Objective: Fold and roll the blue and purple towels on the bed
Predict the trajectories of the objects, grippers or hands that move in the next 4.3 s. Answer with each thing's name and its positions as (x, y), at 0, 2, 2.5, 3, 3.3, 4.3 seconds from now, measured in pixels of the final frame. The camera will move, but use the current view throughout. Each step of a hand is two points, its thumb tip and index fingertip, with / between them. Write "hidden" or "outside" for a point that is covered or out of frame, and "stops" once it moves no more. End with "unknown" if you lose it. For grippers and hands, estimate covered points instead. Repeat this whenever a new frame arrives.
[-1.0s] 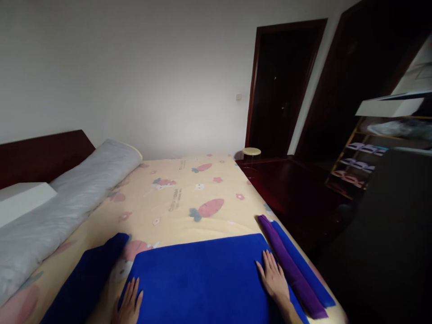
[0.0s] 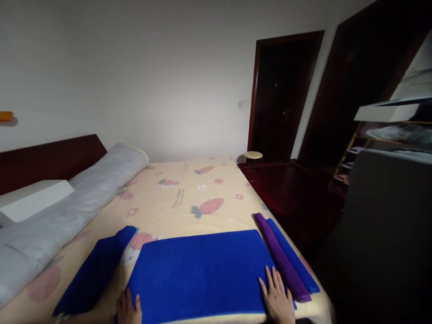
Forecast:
blue towel: (205, 270) (205, 270) (205, 270) (205, 270) (202, 261) (183, 226)
left hand: (135, 295)/(128, 285) (163, 260)/(156, 250) (211, 255)/(208, 248) (210, 244)/(210, 239) (212, 238)/(211, 232) (134, 197)/(131, 198)
right hand: (261, 283)/(267, 268) (241, 294)/(238, 281) (187, 253)/(188, 242) (179, 232)/(179, 225) (189, 230)/(188, 224) unknown

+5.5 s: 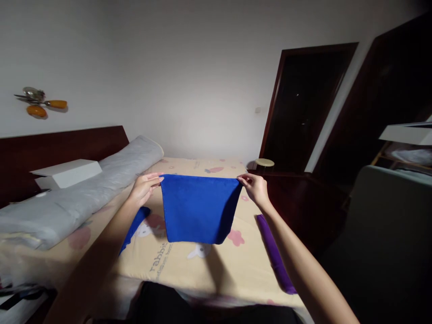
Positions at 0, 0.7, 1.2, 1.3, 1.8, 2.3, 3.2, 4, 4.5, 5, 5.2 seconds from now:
blue towel: (199, 210) (201, 208) (199, 211) (198, 211) (197, 210) (199, 211) (202, 192) (207, 249) stops
left hand: (164, 179)/(163, 174) (163, 178)/(161, 177) (163, 179)/(160, 179) (163, 179)/(160, 179) (162, 180)/(159, 180) (162, 184)/(160, 185) (172, 175)/(171, 177) (178, 274)/(178, 281) (193, 258)/(191, 261) (203, 269)/(201, 253) (196, 270)/(192, 253)
right hand: (235, 175)/(237, 180) (239, 177)/(240, 183) (235, 180)/(240, 185) (236, 179)/(239, 186) (234, 179)/(239, 190) (235, 181)/(241, 194) (231, 173)/(231, 180) (237, 274)/(239, 282) (227, 264)/(224, 264) (211, 268)/(213, 254) (221, 272)/(226, 257)

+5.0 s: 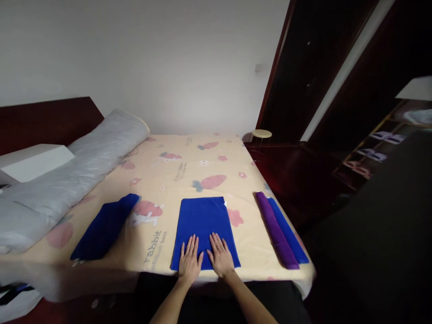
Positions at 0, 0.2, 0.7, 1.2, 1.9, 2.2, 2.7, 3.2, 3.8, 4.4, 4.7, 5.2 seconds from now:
left hand: (200, 253)/(198, 238) (194, 254)/(188, 239) (199, 242)/(201, 229) (188, 242)/(184, 230) (190, 238)/(188, 225) (197, 229)/(202, 218) (192, 224)/(193, 214) (195, 211)/(196, 203) (195, 208)/(196, 199) (189, 208)/(184, 201) (195, 209)/(194, 200) (190, 243)/(192, 231)
right hand: (209, 250)/(210, 236) (220, 254)/(224, 238) (205, 243)/(202, 231) (214, 240)/(220, 226) (217, 231)/(224, 221) (204, 232)/(200, 220) (213, 223)/(213, 213) (211, 214)/(209, 206) (208, 209)/(209, 200) (217, 207)/(221, 200) (214, 207)/(216, 199) (220, 239)/(219, 227)

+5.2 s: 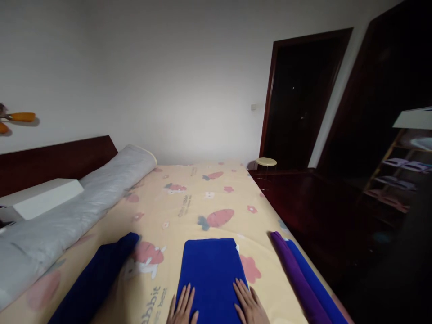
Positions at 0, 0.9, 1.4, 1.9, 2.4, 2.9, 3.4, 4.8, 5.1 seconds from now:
left hand: (194, 309)/(197, 289) outside/(201, 311) outside/(194, 307) outside/(212, 310) outside/(189, 310) (196, 309)/(200, 288) (192, 303)/(188, 284) (199, 258)/(199, 246) (198, 256)/(193, 245)
right hand: (234, 304)/(230, 284) outside/(226, 307) outside/(233, 305) outside/(211, 306) outside/(232, 308) (216, 314)/(213, 292) (229, 305)/(234, 284) (211, 262)/(211, 249) (224, 253)/(229, 241)

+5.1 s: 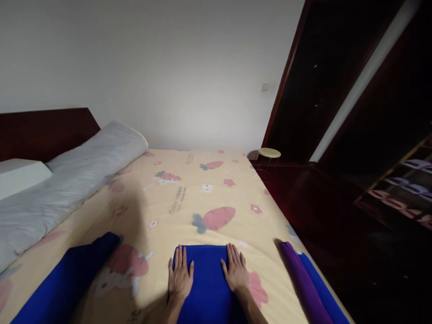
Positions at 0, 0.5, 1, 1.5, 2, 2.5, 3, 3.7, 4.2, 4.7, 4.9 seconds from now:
left hand: (191, 263)/(185, 249) (195, 286)/(192, 266) outside outside outside outside outside outside outside outside outside
right hand: (222, 260)/(228, 246) (209, 281)/(208, 261) outside outside outside outside outside outside outside outside outside

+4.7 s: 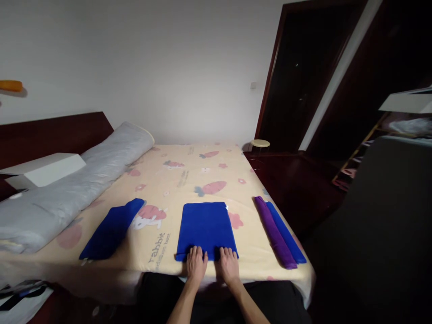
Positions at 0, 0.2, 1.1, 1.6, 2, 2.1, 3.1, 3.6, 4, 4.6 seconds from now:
left hand: (201, 254)/(201, 248) (203, 255)/(201, 250) (187, 255)/(188, 254) (197, 254)/(197, 250) (184, 256)/(185, 259) (182, 260)/(184, 260) (174, 263)/(182, 258) (175, 263)/(182, 254) (175, 263)/(180, 260) (176, 259)/(176, 257)
right hand: (225, 256)/(219, 251) (217, 256)/(213, 252) (228, 255)/(226, 255) (205, 258)/(203, 257) (230, 258)/(226, 257) (232, 259)/(228, 257) (239, 258)/(231, 255) (238, 259)/(231, 255) (238, 261)/(234, 259) (236, 257)/(235, 250)

